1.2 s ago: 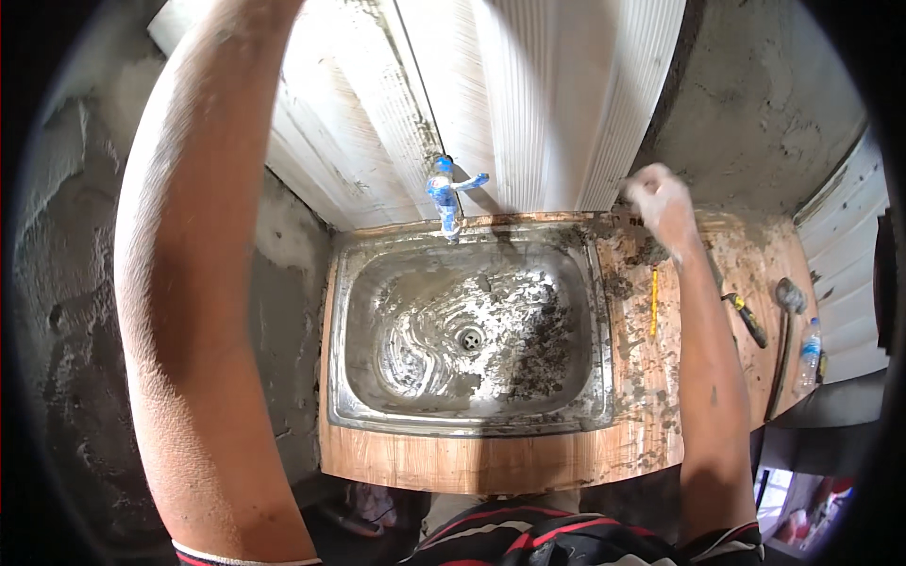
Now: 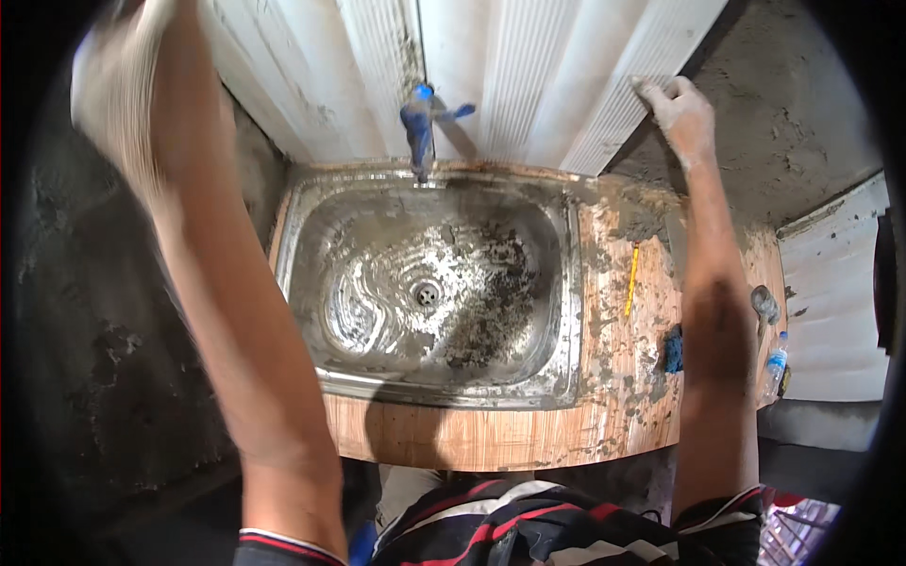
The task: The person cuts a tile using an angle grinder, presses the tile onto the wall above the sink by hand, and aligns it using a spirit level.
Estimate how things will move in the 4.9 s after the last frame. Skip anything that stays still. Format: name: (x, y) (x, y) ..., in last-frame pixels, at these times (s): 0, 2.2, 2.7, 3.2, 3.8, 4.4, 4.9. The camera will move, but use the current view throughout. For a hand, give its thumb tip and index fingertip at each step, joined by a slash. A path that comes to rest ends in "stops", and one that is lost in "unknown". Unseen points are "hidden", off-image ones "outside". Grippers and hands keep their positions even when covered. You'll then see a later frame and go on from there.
white ribbed tile: (545, 50) (477, 75) (477, 75) (477, 75) outside outside outside
left hand: (208, 5)/(150, 5) (408, 133)/(394, 89) (446, 139)/(436, 92) (421, 169)/(426, 127) unknown

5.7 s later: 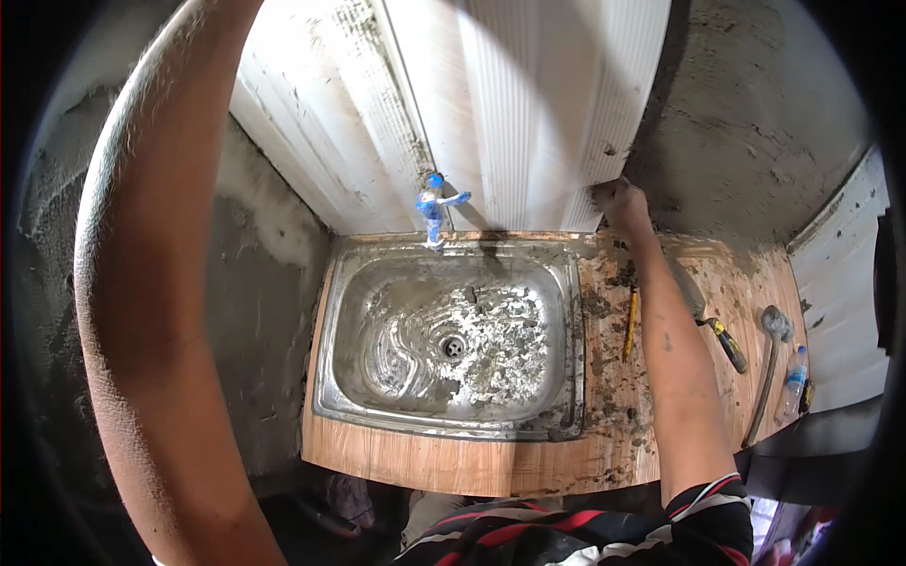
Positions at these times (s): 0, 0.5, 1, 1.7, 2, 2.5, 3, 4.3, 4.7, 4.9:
white ribbed tile: (524, 78) (527, 71) (536, 61) (524, 60) (532, 61) (532, 61) (529, 66) (646, 108) (808, 335) (802, 479)
left hand: outside outside outside outside outside outside outside outside outside/(739, 495) outside/(734, 562)
right hand: (597, 187)/(602, 188) (603, 191)/(609, 190) (646, 129)/(654, 129) (622, 133)/(638, 139) (649, 149)/(654, 157) (630, 124)/(638, 136) (612, 133)/(624, 148) (730, 211)/(724, 222) (825, 434)/(822, 418) unknown

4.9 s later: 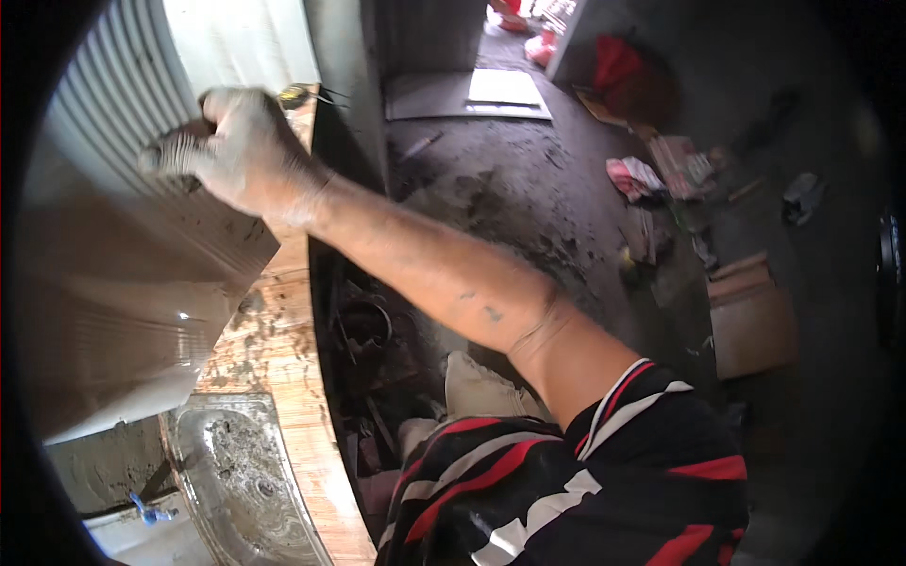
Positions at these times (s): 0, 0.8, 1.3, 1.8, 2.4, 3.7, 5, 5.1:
white ribbed tile: (120, 241) (483, 122) (552, 164) (542, 244) (547, 293) (531, 307) stops
left hand: (168, 402)/(141, 327) (614, 20)/(531, 9) (477, 235)/(465, 243) (514, 295)/(513, 317) (507, 320)/(504, 339) (530, 343)/(536, 334) (520, 548)/(520, 554) (520, 548)/(520, 554)
right hand: (146, 175)/(188, 155) (595, 151)/(591, 161) (614, 177)/(600, 179) (586, 229)/(578, 237) (577, 279)/(571, 292) (557, 331)/(543, 331) (598, 324)/(596, 315) (598, 324)/(595, 315)

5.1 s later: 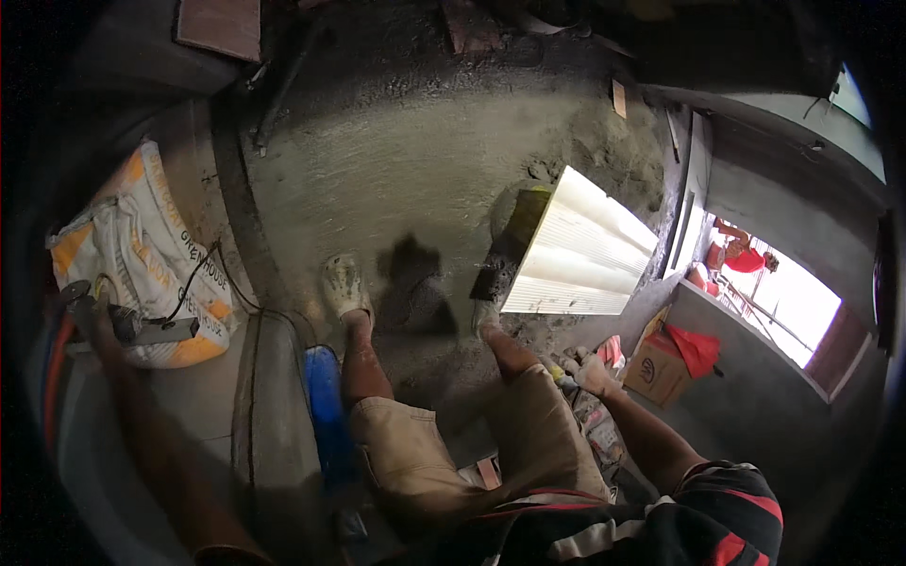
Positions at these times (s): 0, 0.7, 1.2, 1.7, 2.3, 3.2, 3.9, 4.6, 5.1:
gray angle grinder: (123, 320) (106, 352) (397, 371) (481, 470) (704, 381) (641, 273) (644, 234) (624, 231) (616, 199)
left hand: (99, 323)/(91, 325) (151, 340)/(121, 354) (406, 381)/(345, 369) (541, 472)/(473, 421) (724, 389)/(693, 351) (651, 245)/(637, 239) (663, 246)/(644, 234) (641, 242)/(620, 235) (626, 213)/(612, 210)
right hand: (558, 365)/(562, 356) (431, 343)/(435, 302) (487, 458)/(451, 409) (503, 507)/(460, 453) (689, 450)/(659, 429) (646, 339)/(610, 292) (652, 266)/(638, 259) (619, 261)/(608, 257) (619, 238)/(611, 230)

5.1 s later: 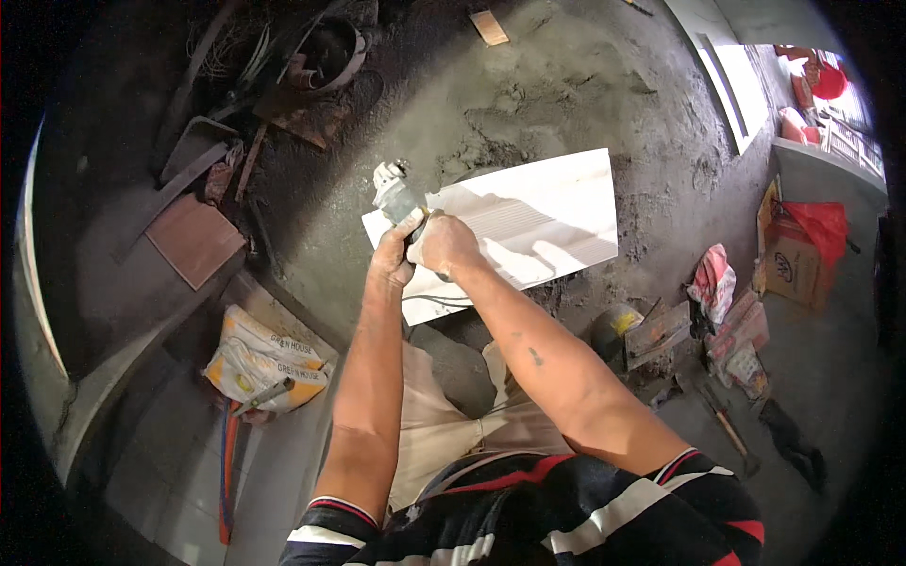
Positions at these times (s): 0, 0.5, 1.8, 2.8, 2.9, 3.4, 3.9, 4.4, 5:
gray angle grinder: (403, 208) (408, 211) (408, 212) (438, 195) (435, 198) (437, 193) (435, 190) stops
left hand: (416, 215)/(422, 210) (416, 213)/(426, 213) (407, 213)/(421, 213) (452, 208)/(447, 198) (449, 207)/(444, 200) (447, 193)/(445, 189) (446, 189)/(445, 188) (442, 191)/(443, 188) (439, 193)/(438, 192)
right hand: (419, 244)/(432, 228) (420, 248)/(434, 239) (412, 247)/(428, 240) (445, 198)/(437, 208) (444, 199)/(438, 208) (445, 183)/(441, 188) (439, 181)/(437, 189) stops

